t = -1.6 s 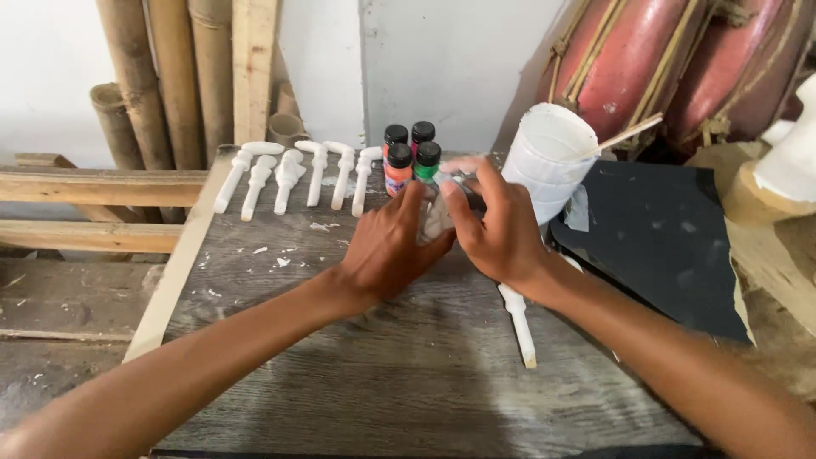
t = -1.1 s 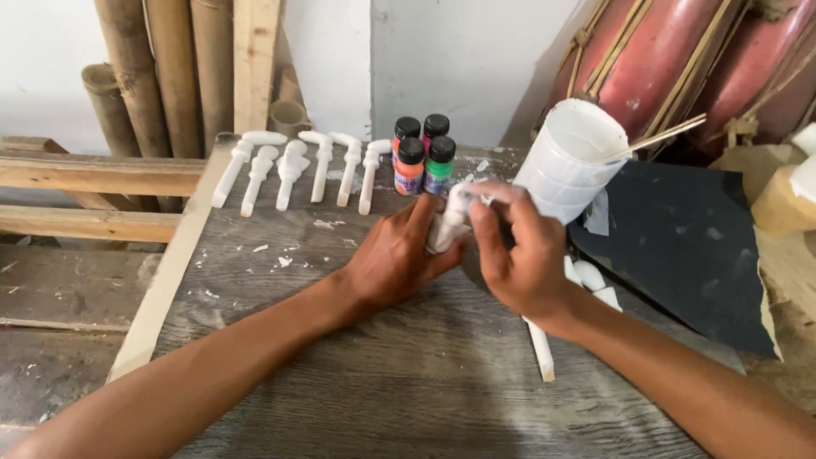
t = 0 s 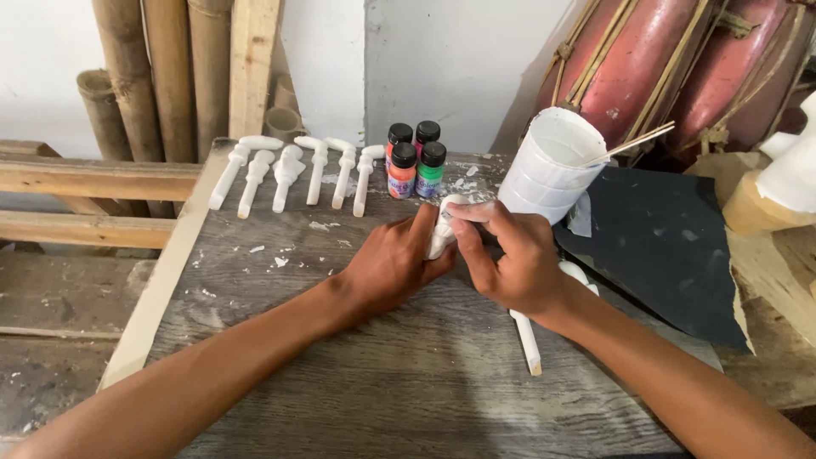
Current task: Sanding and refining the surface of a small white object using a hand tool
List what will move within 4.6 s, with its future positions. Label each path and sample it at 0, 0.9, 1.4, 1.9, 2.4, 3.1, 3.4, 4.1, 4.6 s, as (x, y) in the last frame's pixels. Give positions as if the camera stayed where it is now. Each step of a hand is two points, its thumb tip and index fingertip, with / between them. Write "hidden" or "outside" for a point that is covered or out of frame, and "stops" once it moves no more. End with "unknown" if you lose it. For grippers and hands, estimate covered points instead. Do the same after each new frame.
small folded sandpaper: (469, 218) (484, 206) (483, 216) (487, 212) (475, 212) (474, 206) (471, 214) (482, 204) (480, 209)
right hand: (454, 214)/(449, 208) (479, 203)/(469, 199) (474, 212)/(463, 203) (481, 207)/(468, 199) (468, 207)/(459, 198) (471, 201)/(462, 199) (456, 210)/(451, 205) (481, 205)/(468, 197) (470, 202)/(461, 199)

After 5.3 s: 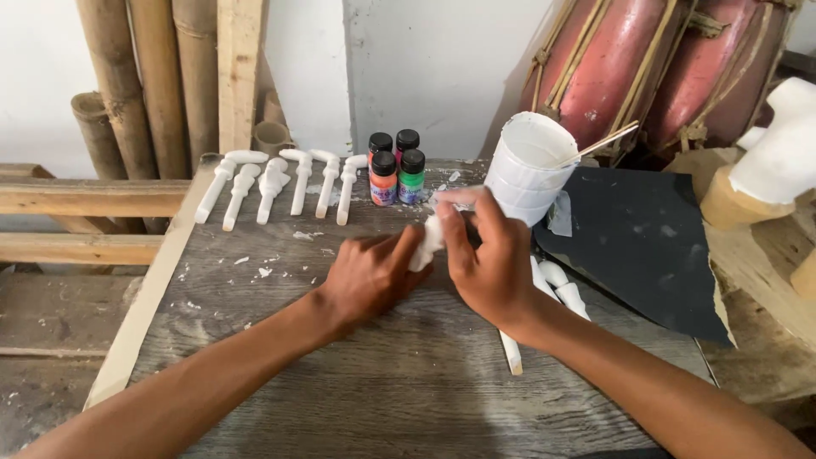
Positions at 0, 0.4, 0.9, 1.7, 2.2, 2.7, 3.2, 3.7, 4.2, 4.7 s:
small folded sandpaper: (454, 207) (455, 206) (443, 228) (448, 217) (446, 218) (449, 215) (443, 217) (455, 213) (454, 207) (444, 204)
left hand: (428, 263)/(420, 243) (432, 263)/(417, 244) (428, 259)/(407, 237) (426, 259)/(405, 235) (427, 258)/(407, 230) (429, 272)/(414, 244) (426, 267)/(407, 240) (422, 269)/(414, 250) (419, 268)/(409, 239) (421, 262)/(410, 234)
right hand: (447, 204)/(439, 201) (453, 208)/(443, 199) (433, 222)/(419, 217) (448, 210)/(435, 200) (439, 221)/(426, 209) (441, 213)/(429, 203) (437, 219)/(425, 209) (449, 208)/(434, 197) stops

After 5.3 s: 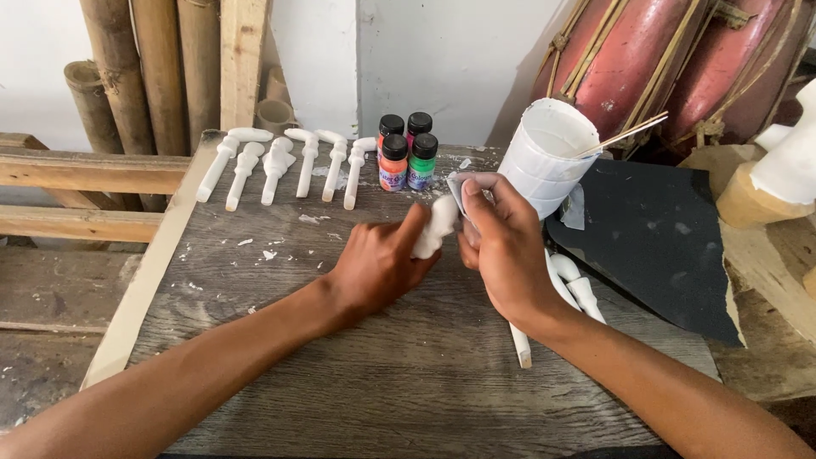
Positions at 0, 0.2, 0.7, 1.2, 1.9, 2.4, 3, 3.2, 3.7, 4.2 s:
white carved puppet limb: (435, 231) (437, 231) (434, 229) (433, 227) (431, 225) (437, 234) (435, 237) (437, 241) (448, 243) (436, 227)
small folded sandpaper: (459, 198) (462, 194) (459, 195) (459, 191) (463, 189) (462, 188) (455, 196) (455, 194) (497, 160) (474, 188)
left hand: (432, 249)/(426, 223) (433, 252)/(428, 223) (430, 248)/(423, 217) (440, 245)/(424, 217) (433, 242)/(427, 219) (434, 259)/(428, 229) (430, 257)/(428, 224) (427, 260)/(429, 228) (449, 261)/(437, 236) (425, 233)/(444, 200)
right hand: (474, 185)/(455, 182) (473, 183)/(454, 178) (472, 185)/(456, 184) (466, 188)/(454, 180) (459, 188)/(451, 184) (465, 189)/(458, 187) (453, 198)/(443, 193) (452, 193)/(444, 190) (502, 160)/(490, 156) (470, 189)/(460, 152)

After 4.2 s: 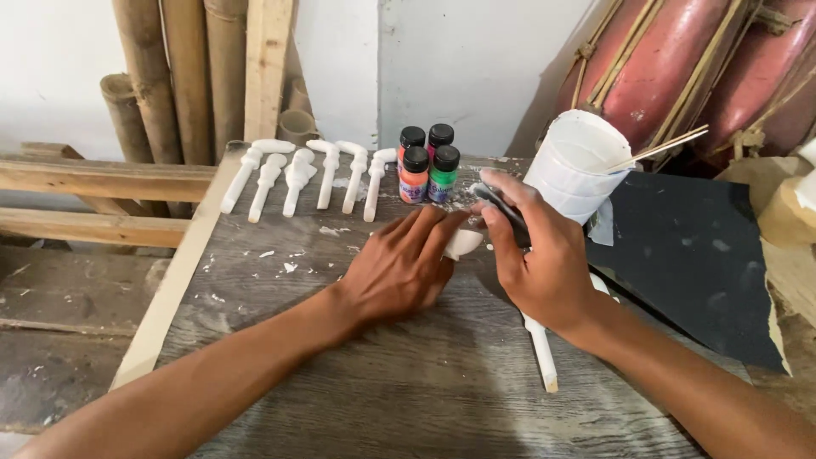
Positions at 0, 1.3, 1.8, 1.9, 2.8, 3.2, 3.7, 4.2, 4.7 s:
white carved puppet limb: (456, 245) (428, 237) (428, 238) (431, 235) (442, 251) (441, 252) (440, 253) (439, 250) (446, 252)
small folded sandpaper: (497, 207) (489, 237) (488, 236) (489, 233) (477, 229) (475, 240) (481, 251) (481, 245) (489, 243)
left hand: (445, 250)/(465, 217) (444, 252)/(437, 213) (442, 241)/(442, 232) (442, 230)/(453, 237) (446, 242)/(467, 234) (446, 246)/(464, 238) (459, 264)/(461, 244) (457, 258)/(452, 242) (461, 264)/(450, 251)
right hand: (493, 207)/(483, 169) (496, 241)/(481, 224) (494, 239)/(478, 223) (496, 237)/(478, 220) (476, 231)/(470, 213) (464, 241)/(469, 221) (460, 245)/(470, 248) (459, 239)/(469, 245) (472, 231)/(480, 237)

